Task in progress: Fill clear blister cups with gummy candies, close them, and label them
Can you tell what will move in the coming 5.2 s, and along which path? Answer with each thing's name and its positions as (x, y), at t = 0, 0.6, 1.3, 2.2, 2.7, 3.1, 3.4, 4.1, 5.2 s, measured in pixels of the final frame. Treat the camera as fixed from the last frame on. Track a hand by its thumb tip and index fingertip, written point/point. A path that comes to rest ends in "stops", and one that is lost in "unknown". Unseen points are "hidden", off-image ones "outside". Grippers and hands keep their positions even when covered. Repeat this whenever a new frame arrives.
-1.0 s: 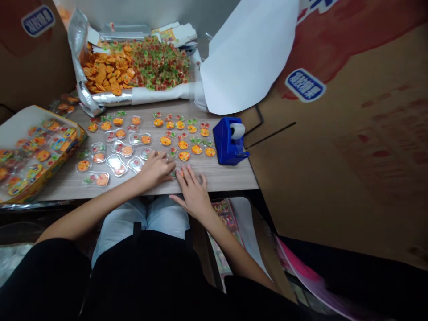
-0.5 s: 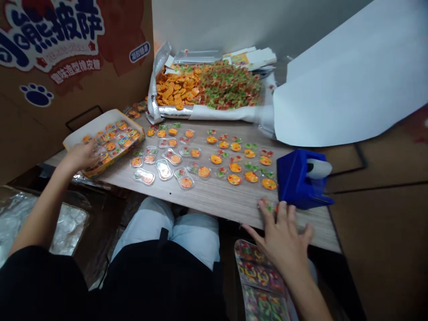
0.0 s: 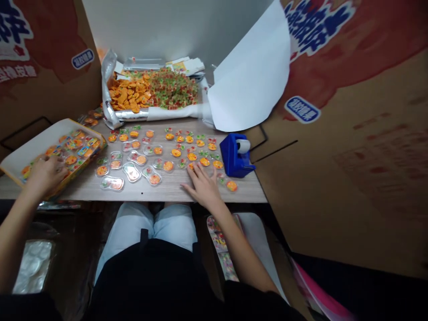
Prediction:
clear blister cup with gummies: (191, 165) (194, 172) (193, 174) (229, 185) (229, 180) stops
clear blister cup with gummies: (192, 155) (192, 155) (192, 155) (192, 155) (191, 154) (193, 180) (193, 182) (191, 184) (186, 178)
left hand: (68, 165)/(63, 162) (195, 174)/(198, 168) (193, 185)/(197, 156) (79, 138)/(71, 133) (99, 130)/(96, 130) (181, 182)/(181, 173) (191, 180)/(191, 167) (186, 190)/(187, 179) (180, 185)/(184, 179)
right hand: (182, 183)/(186, 167) (204, 178)/(199, 165) (193, 186)/(190, 176) (224, 184)/(227, 181) (184, 166)/(185, 156) (191, 187)/(190, 174) (193, 186)/(189, 176) (193, 189)/(185, 177) (192, 187)/(181, 177)

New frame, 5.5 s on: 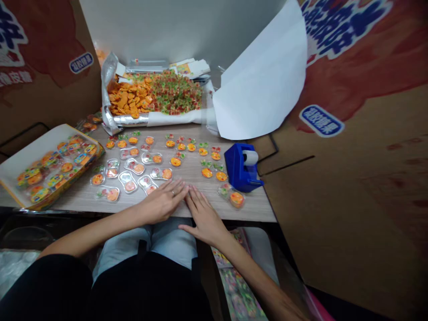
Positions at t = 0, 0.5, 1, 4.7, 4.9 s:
clear blister cup with gummies: (188, 189) (233, 196) (235, 193) (235, 203) (235, 203)
left hand: (176, 202)/(187, 189) (91, 131)/(78, 124) (89, 106)/(89, 96) outside (17, 305)/outside
right hand: (177, 224)/(183, 191) (229, 213)/(220, 199) (226, 197)/(224, 184) (171, 195)/(170, 178) (173, 197)/(173, 183)

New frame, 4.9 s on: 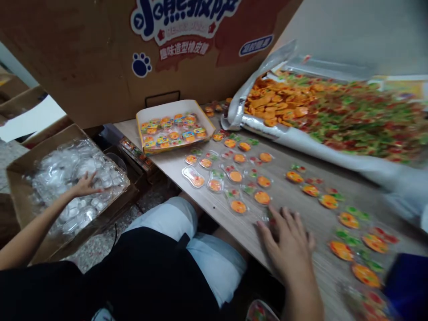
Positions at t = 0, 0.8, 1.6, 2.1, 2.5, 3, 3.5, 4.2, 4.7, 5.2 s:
clear blister cup with gummies: (236, 202) (236, 202) (236, 202) (236, 202) (236, 202) (236, 202) (236, 202) (236, 202) (245, 193) (241, 189)
clear blister cup with gummies: (258, 195) (258, 195) (258, 195) (258, 195) (258, 195) (258, 195) (258, 195) (258, 195) (258, 195) (284, 200)
bunch of clear plastic lids: hidden hidden (122, 96) (187, 121) (187, 121) hidden hidden hidden hidden hidden
bunch of clear plastic lids: hidden hidden hidden hidden hidden (73, 165) (112, 147) (188, 112) (182, 121) hidden
right hand: (260, 221)/(266, 208) (264, 232)/(270, 224) (269, 231)/(270, 223) (272, 235)/(273, 226) (272, 234)/(274, 226) (272, 236)/(274, 227) (271, 237)/(275, 228) (270, 219)/(278, 208) (237, 196)/(242, 179) (239, 196)/(259, 182)

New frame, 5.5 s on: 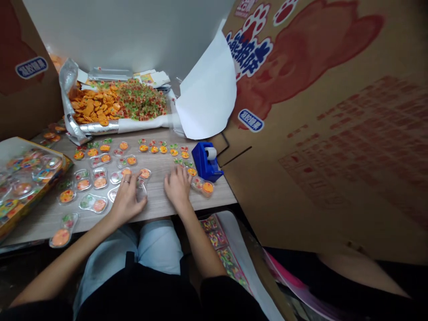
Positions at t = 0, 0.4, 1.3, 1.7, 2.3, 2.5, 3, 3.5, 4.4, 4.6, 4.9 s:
clear blister cup with gummies: (179, 165) (164, 175) (151, 191) (152, 191) (148, 192) (147, 191) (150, 196) (135, 194) hidden hidden hidden
left hand: (142, 193)/(141, 172) (138, 181)/(139, 159) (149, 170)/(148, 157) (156, 196)/(153, 188) (148, 201)/(148, 196) (147, 197)/(147, 194) (148, 203)/(149, 201) (129, 205)/(127, 202) (29, 200)/(18, 184) (20, 200)/(23, 194) (4, 195)/(10, 196)
right hand: (165, 176)/(167, 167) (165, 191)/(158, 183) (153, 193)/(159, 168) (155, 197)/(156, 195) (157, 196)/(147, 195) (157, 193)/(144, 187) (151, 223)/(148, 192) (147, 181)/(137, 167) (88, 186)/(81, 167) (90, 193)/(83, 178) (115, 178)/(111, 168)

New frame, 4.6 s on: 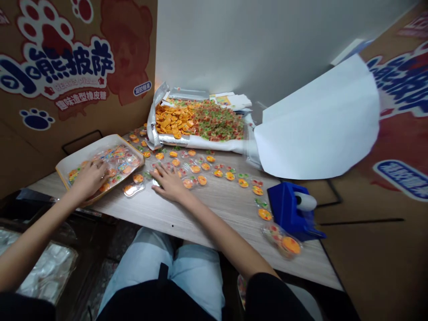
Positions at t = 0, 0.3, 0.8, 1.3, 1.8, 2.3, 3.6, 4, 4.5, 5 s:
stack of clear plastic lids: hidden (101, 165) (90, 151) (159, 158) (153, 168) (148, 175) (151, 180) (150, 180) (150, 185) (147, 186)
left hand: (108, 174)/(109, 170) (103, 167)/(104, 169) (93, 156)/(94, 161) (164, 160)/(166, 161) (155, 167)/(160, 162) (150, 177)/(154, 171) (151, 185)/(155, 180) (151, 184)/(154, 181) (152, 186)/(148, 180) (149, 187)/(144, 180)
right hand: (152, 187)/(149, 173) (177, 183)/(175, 171) (164, 181)/(162, 176) (161, 185)/(168, 166) (167, 185)/(165, 169) (173, 186)/(166, 176) (173, 187)/(164, 175) (158, 204)/(164, 177) (171, 178)/(171, 165) (172, 180)/(168, 181)

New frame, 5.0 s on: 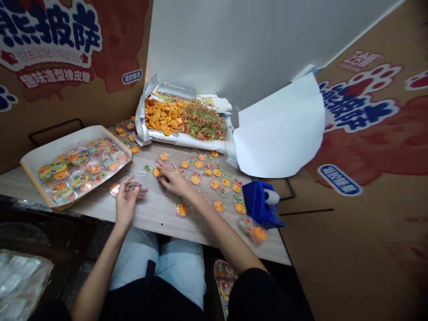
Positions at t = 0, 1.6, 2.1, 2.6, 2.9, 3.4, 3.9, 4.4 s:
stack of clear plastic lids: (136, 185) (151, 192) (149, 189) (152, 193) (125, 188) (123, 195) (143, 187) (141, 185)
left hand: (139, 186)/(133, 178) (161, 200)/(157, 199) (159, 200)/(156, 200) (158, 200)/(153, 206) (129, 191)/(125, 198) (138, 209)/(127, 190) (155, 196)/(143, 180) (148, 192)/(146, 173)

